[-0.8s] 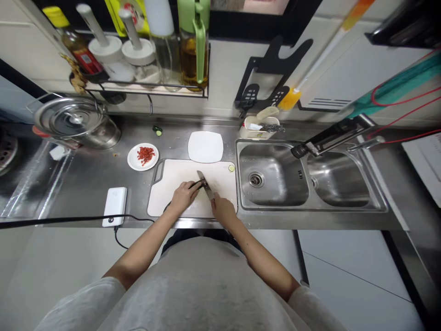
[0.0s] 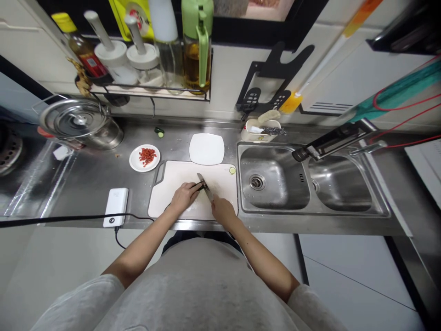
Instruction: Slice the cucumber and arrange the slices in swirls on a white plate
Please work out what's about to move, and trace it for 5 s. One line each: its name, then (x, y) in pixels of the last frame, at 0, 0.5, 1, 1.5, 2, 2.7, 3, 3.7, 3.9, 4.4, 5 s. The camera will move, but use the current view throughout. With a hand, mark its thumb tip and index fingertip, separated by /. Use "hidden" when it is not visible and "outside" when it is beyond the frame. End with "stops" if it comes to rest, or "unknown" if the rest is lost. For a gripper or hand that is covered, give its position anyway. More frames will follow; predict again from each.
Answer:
kitchen knife with black handle: (209, 194) (210, 196) (209, 197) (209, 196) (209, 194) (225, 195) (226, 197) (230, 197) (221, 194) (207, 191) (208, 193)
round cucumber slice: hidden hidden hidden hidden hidden (207, 185) (206, 180) (200, 176) stops
left hand: (198, 191)/(202, 184) (198, 191)/(202, 184) (198, 191)/(202, 184) (198, 191)/(202, 184) (197, 192)/(202, 184) (207, 184)/(207, 183) (203, 179)/(206, 178) (195, 174)/(197, 173) (198, 190)/(198, 183) (196, 194)/(200, 187) (196, 194)/(201, 187)
right hand: (214, 203)/(214, 200) (214, 204)/(214, 202) (215, 205)/(213, 202) (215, 206)/(213, 203) (215, 203)/(214, 201) (232, 200)/(227, 190) (236, 203)/(232, 193) (235, 205)/(234, 203) (225, 201)/(224, 205) (214, 199)/(213, 196) (214, 200)/(213, 197)

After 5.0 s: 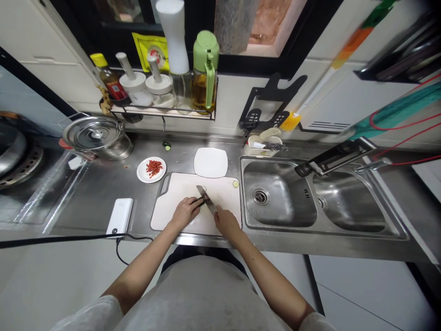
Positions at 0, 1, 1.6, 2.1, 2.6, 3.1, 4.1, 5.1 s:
kitchen knife with black handle: (211, 206) (214, 212) (212, 212) (213, 214) (211, 214) (226, 209) (241, 215) (230, 209)
round cucumber slice: hidden hidden hidden hidden hidden (210, 196) (203, 188) (202, 188)
left hand: (199, 207)/(204, 199) (199, 206)/(204, 199) (199, 206)/(204, 199) (199, 206)/(204, 199) (198, 206)/(204, 199) (195, 199)/(196, 193) (205, 188)/(205, 188) (202, 207)/(200, 199)
right hand: (217, 213)/(216, 211) (220, 221)/(219, 220) (219, 220)/(218, 219) (219, 221)/(218, 220) (218, 222)/(217, 220) (231, 216)/(231, 208) (248, 226)/(248, 214) (233, 216)/(233, 218)

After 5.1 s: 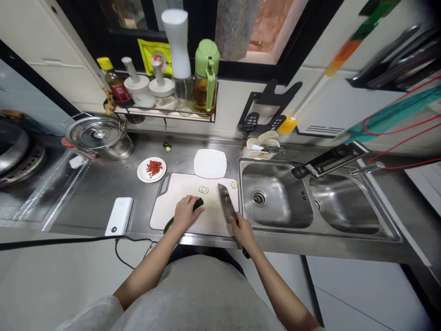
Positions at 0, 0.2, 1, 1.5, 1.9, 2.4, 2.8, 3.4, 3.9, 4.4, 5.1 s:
kitchen knife with black handle: (229, 209) (218, 209) (211, 209) (211, 211) (211, 209) (211, 210) (211, 211) (209, 211) (208, 210) (212, 209) (226, 211)
left hand: (201, 206)/(199, 198) (198, 206)/(200, 199) (197, 205)/(202, 199) (198, 205)/(202, 199) (198, 205)/(202, 199) (197, 205)/(202, 200) (197, 205)/(202, 199) (198, 205)/(202, 199) (197, 205)/(202, 199) (197, 205)/(200, 198) (208, 202)/(208, 199)
right hand: (231, 216)/(231, 217) (221, 216)/(222, 217) (216, 217)/(216, 216) (216, 218)/(215, 217) (216, 217)/(215, 216) (216, 218)/(215, 216) (216, 219)/(215, 217) (215, 219)/(214, 218) (214, 219)/(213, 217) (218, 216)/(218, 214) (232, 217)/(228, 204)

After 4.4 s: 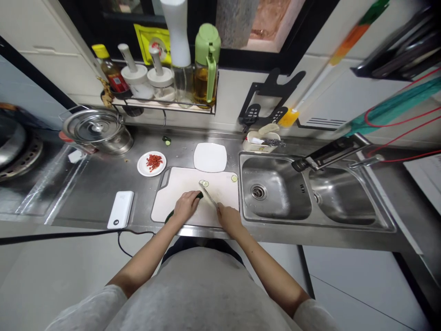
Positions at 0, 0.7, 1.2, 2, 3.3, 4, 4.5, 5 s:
kitchen knife with black handle: (213, 202) (227, 204) (237, 212) (235, 204) (213, 208) stops
round cucumber slice: hidden (208, 194) (205, 184) stops
left hand: (198, 199)/(201, 192) (208, 195)/(209, 192) (207, 184)/(208, 185) (199, 189)/(201, 187) (200, 200)/(204, 195) stops
right hand: (219, 209)/(218, 207) (232, 209)/(228, 198) (245, 221)/(243, 208) (238, 213)/(236, 215) (218, 215)/(218, 215) (216, 212)/(215, 211) stops

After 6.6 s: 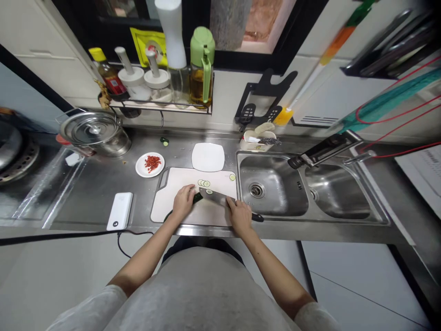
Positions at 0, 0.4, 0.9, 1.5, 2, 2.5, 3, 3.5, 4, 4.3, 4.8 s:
kitchen knife with black handle: (223, 200) (226, 203) (236, 211) (237, 200) (217, 203) (210, 201) stops
round cucumber slice: (209, 191) (210, 194) (205, 183) (201, 182) stops
left hand: (194, 190)/(196, 186) (209, 193)/(210, 192) (208, 183)/(209, 184) (196, 177)/(198, 177) (197, 199)/(201, 195) stops
right hand: (230, 206)/(228, 198) (232, 208)/(228, 197) (246, 219)/(244, 207) (242, 210)/(240, 207) (221, 207)/(221, 207) (214, 207)/(214, 206) (214, 208)/(213, 204) (214, 209)/(213, 205) (214, 209)/(212, 207) (214, 211)/(213, 210) (214, 212)/(213, 210)

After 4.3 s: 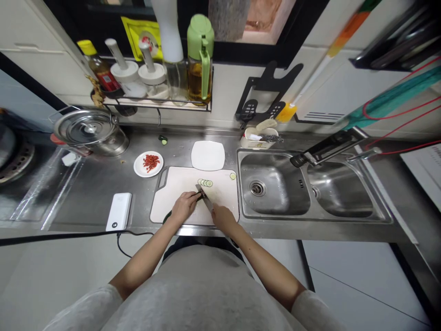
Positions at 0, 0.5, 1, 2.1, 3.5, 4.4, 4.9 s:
kitchen knife with black handle: (209, 203) (208, 204) (209, 205) (226, 201) (235, 213) (211, 202) (211, 205)
round cucumber slice: hidden hidden hidden (212, 191) (205, 179) (202, 180) (200, 182)
left hand: (196, 199)/(202, 194) (196, 199)/(202, 194) (197, 199)/(202, 194) (193, 190)/(195, 185) (212, 182)/(212, 182) (199, 200)/(202, 196) (199, 200)/(202, 196)
right hand: (214, 211)/(213, 210) (214, 212)/(213, 210) (214, 213)/(213, 211) (232, 207)/(230, 200) (244, 222)/(242, 210) (216, 210)/(216, 206) (216, 212)/(215, 211)

